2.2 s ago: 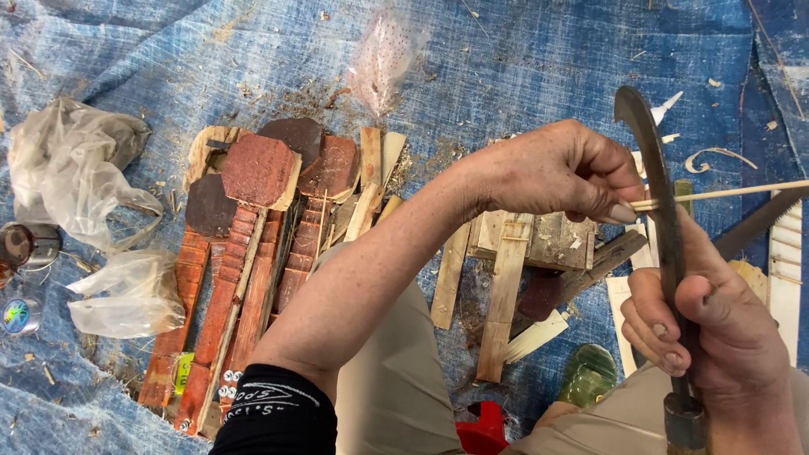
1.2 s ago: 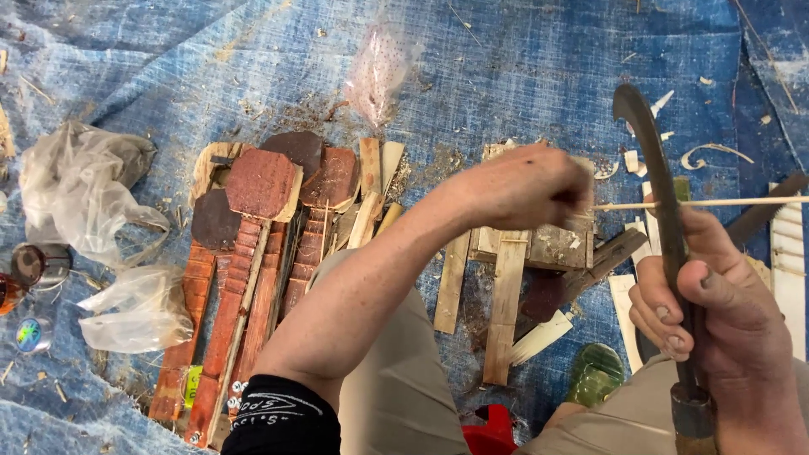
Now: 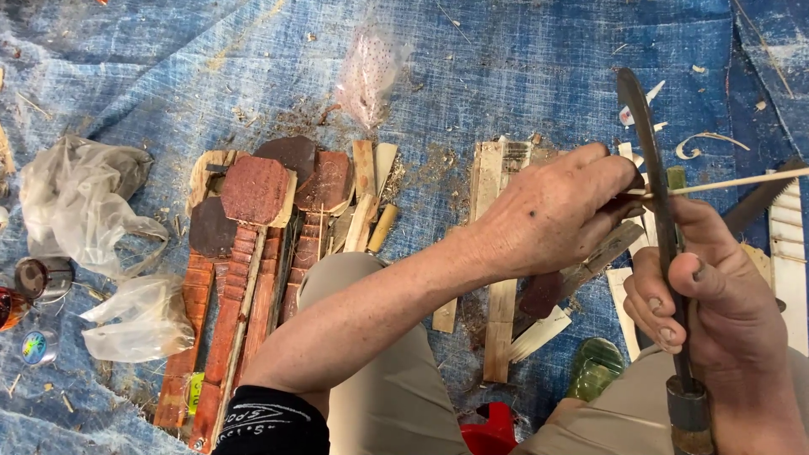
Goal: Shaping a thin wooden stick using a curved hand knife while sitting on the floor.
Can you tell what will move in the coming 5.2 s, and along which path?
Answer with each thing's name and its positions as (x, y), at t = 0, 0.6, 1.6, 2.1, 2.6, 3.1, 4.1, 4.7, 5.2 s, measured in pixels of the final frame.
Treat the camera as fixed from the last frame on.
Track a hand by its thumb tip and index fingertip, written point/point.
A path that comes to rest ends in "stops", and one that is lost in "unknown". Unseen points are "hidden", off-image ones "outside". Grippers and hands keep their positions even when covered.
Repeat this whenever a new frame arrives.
curved hand knife: (666, 240) (660, 242) (664, 236) (662, 236) (662, 242) (666, 247) (584, 299) stops
long thin wooden stick: (723, 185) (723, 191) (722, 202) (726, 195) (735, 199) (732, 213) (718, 76) (788, 233) outside
left hand: (626, 207)/(617, 199) (624, 212)/(623, 203) (630, 220)/(621, 219) (629, 213)/(624, 211) (629, 222)/(628, 216) (630, 234)/(626, 231) (542, 116)/(542, 117) (623, 140)/(614, 134) (635, 131)/(619, 129)
right hand: (683, 257)/(656, 199) (672, 262)/(652, 195) (688, 258)/(665, 201) (680, 260)/(669, 205) (675, 265)/(661, 199) (682, 261)/(662, 212) (580, 237)/(584, 225) (668, 162)/(664, 145) (679, 161)/(675, 144)

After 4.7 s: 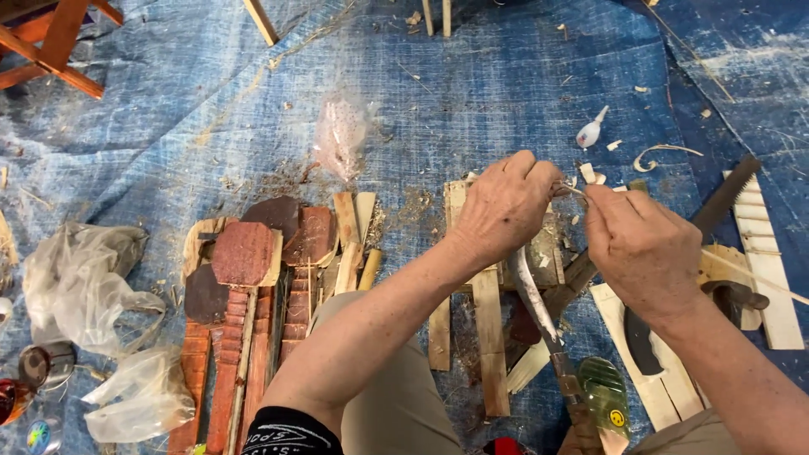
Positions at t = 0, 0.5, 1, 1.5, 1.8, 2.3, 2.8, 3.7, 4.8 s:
long thin wooden stick: (710, 255) (737, 256) (731, 256) (724, 260) (713, 295) (715, 247) (655, 297) (632, 294) (704, 257)
left hand: (556, 186)/(547, 182) (567, 177)/(554, 175) (568, 169)/(556, 176) (572, 174)/(555, 191) (588, 166)/(573, 188) (570, 244)/(574, 249) (565, 177)/(582, 165) (582, 191)/(594, 174) (582, 197)/(574, 204)
right hand: (601, 200)/(593, 187) (610, 198)/(603, 184) (616, 182)/(616, 178) (616, 181)/(616, 179) (621, 192)/(621, 162) (641, 252)/(606, 245) (612, 204)/(615, 175) (598, 207)/(600, 186) (607, 225)/(597, 211)

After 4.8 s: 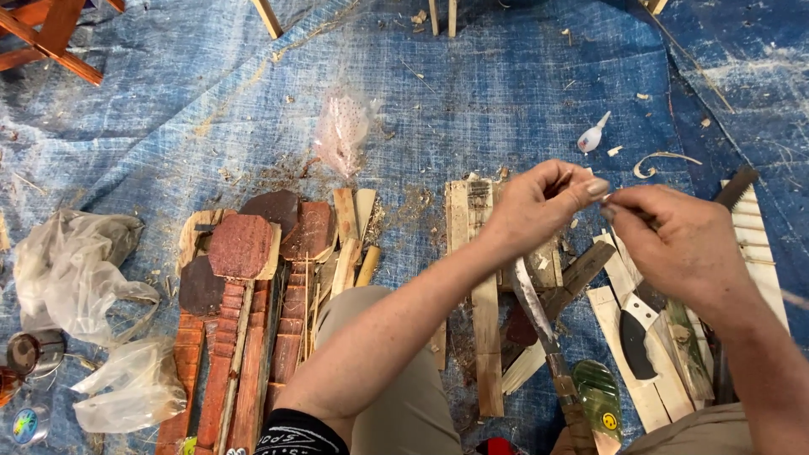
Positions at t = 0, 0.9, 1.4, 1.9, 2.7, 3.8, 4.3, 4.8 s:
curved hand knife: (545, 332) (545, 332) (561, 304) (629, 266) (583, 262) (579, 264) (584, 263) (597, 260)
long thin wooden stick: (714, 253) (673, 118) (613, 40) (670, 153) (646, 226) (640, 237) (649, 245) (658, 244)
short wooden stick pieces: hidden hidden hidden hidden (557, 227) (565, 230) (570, 238) hidden
left hand: (593, 190)/(584, 197) (549, 186)/(551, 200) (514, 151)/(518, 155) (543, 204)/(545, 207) (559, 245)/(563, 249) (568, 250)/(567, 253) (566, 255)/(584, 257) (579, 260)/(583, 254)
right hand: (617, 220)/(606, 205) (584, 248)/(586, 228) (547, 279)/(549, 271) (659, 279)/(586, 240) (611, 286)/(580, 222) (613, 288)/(582, 231) (622, 287)/(607, 249) (630, 280)/(614, 249)

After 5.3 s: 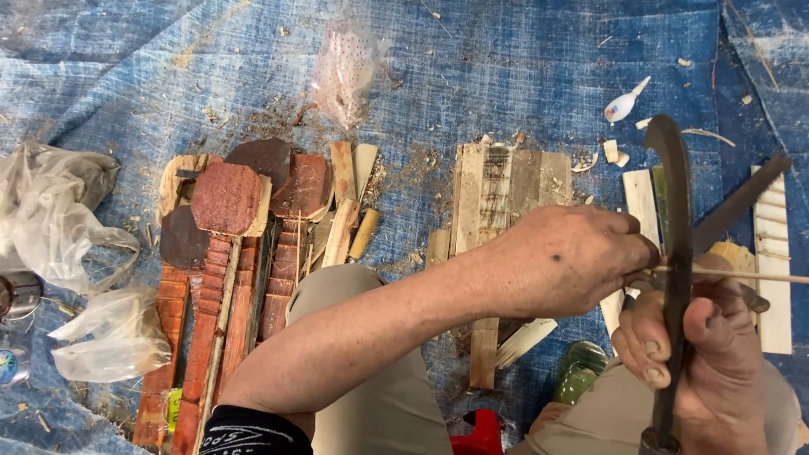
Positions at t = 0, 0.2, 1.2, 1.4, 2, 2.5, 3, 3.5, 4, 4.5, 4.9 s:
curved hand knife: (679, 276) (675, 272) (693, 279) (685, 275) (701, 285) (700, 284) (696, 284) (695, 284) (694, 282) (675, 298) (619, 288)
long thin wooden stick: (731, 274) (731, 264) (748, 283) (735, 272) (742, 258) (741, 264) (737, 260) (736, 261) (743, 267) (762, 259) (715, 174)
left hand: (628, 274)/(631, 271) (623, 270)/(626, 268) (639, 294)/(639, 286) (639, 270)/(634, 266) (639, 259)/(631, 264) (639, 264)/(637, 262) (643, 259)/(635, 263) (644, 258)/(634, 266) (642, 272)/(634, 279) (633, 264)/(634, 266) (508, 134)/(509, 136)
right hand: (701, 305)/(682, 263) (698, 294)/(664, 264) (717, 305)/(693, 281) (711, 283)/(664, 259) (741, 312)/(663, 226) (734, 310)/(670, 232) (732, 308)/(670, 231) (727, 309)/(668, 230) (721, 312)/(672, 250) (696, 282)/(652, 253) (610, 257)/(587, 261)

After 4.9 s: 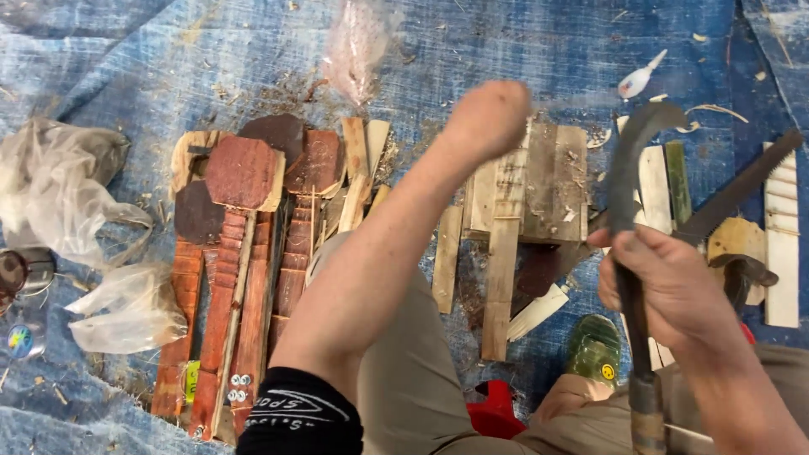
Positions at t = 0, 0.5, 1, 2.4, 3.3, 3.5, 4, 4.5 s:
curved hand knife: (627, 265) (561, 295) (554, 308) stops
long thin wooden stick: (727, 148) (678, 57) (752, 188) (653, 152) (611, 228) (614, 232) (626, 231) (644, 235)
short wooden stick pieces: hidden hidden hidden (642, 105) (617, 130) (617, 133) (616, 141) (605, 142)
left hand: (514, 114)/(515, 116) (519, 80)/(525, 88) (575, 123)/(569, 127) (637, 121)/(654, 97) (628, 137)/(646, 131) (616, 137)/(632, 133) (653, 153)/(657, 144) (645, 153)/(648, 146)
right hand: (617, 236)/(594, 241) (549, 226)/(556, 221) (636, 140)/(632, 125) (667, 145)/(671, 127) (649, 156)/(649, 144) (653, 160)/(650, 155) (649, 172)/(644, 157) (643, 178)/(640, 152)

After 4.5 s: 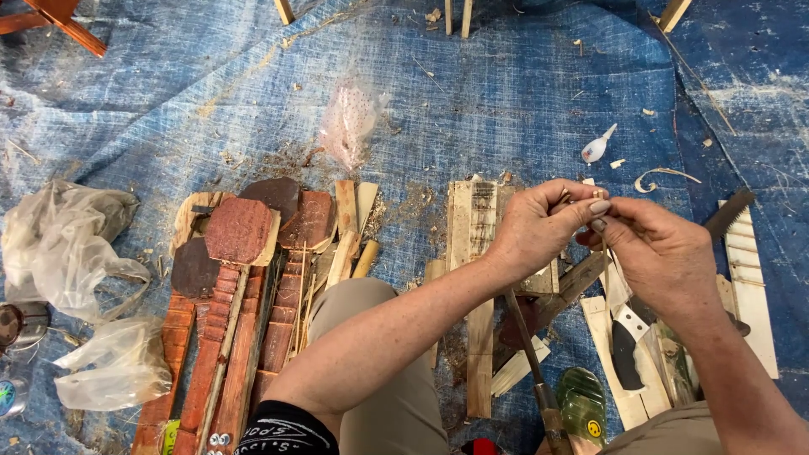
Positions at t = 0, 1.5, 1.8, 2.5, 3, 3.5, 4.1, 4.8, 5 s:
curved hand knife: (527, 348) (527, 348) (527, 348) (592, 310) (617, 288) (602, 286) (598, 288) (618, 288) (625, 287)
long thin wooden stick: (607, 278) (745, 298) (666, 142) (616, 48) (669, 206) (658, 252) (656, 256) (651, 256) (649, 253)
short wooden stick pieces: (565, 198) hidden hidden hidden hidden (553, 238) (554, 239) (536, 243) (544, 242)
left hand: (597, 207)/(601, 201) (562, 268)/(564, 269) (541, 185)/(537, 198) (521, 147)/(517, 159) (558, 237)/(546, 247) (566, 269)/(538, 272) (566, 269)/(546, 273) (551, 277)/(520, 274) (529, 221)/(519, 239)
right hand: (600, 229)/(595, 206) (599, 274)/(599, 284) (600, 244)/(605, 226) (585, 299)/(573, 292) (642, 294)/(587, 245) (612, 295)/(574, 240) (609, 293)/(575, 243) (636, 293)/(587, 244) (647, 290)/(594, 243)

